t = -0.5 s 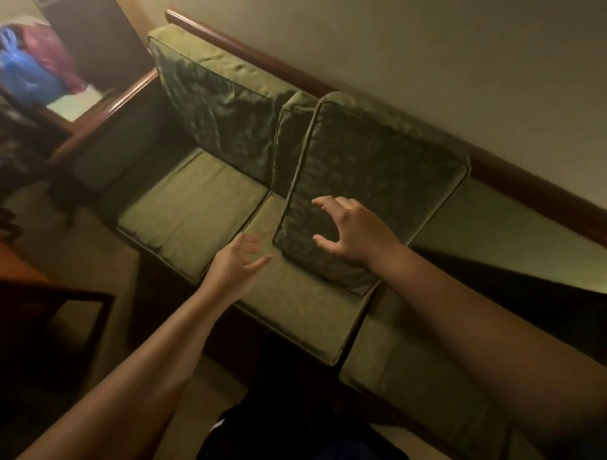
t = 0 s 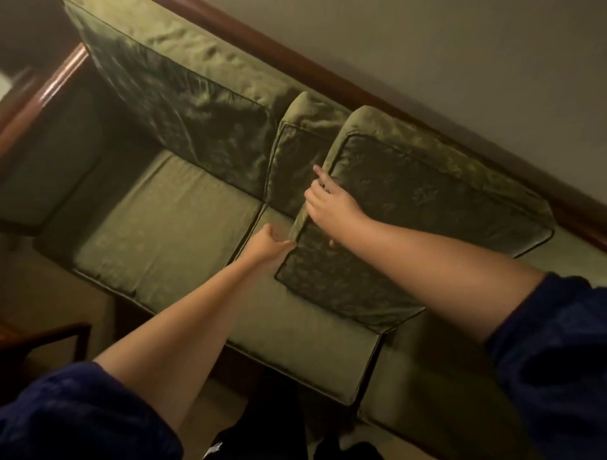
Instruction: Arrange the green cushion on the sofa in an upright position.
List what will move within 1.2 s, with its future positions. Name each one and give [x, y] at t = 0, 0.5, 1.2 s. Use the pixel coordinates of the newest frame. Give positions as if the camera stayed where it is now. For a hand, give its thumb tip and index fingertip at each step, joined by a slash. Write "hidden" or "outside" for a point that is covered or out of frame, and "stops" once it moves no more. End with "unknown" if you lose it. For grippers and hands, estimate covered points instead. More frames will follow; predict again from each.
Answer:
green sofa cushion: [408, 216] [467, 259] [580, 399]
left hand: [295, 242]/[279, 237] [370, 294]/[349, 261] outside
right hand: [323, 215]/[313, 196] [413, 260]/[403, 263] outside

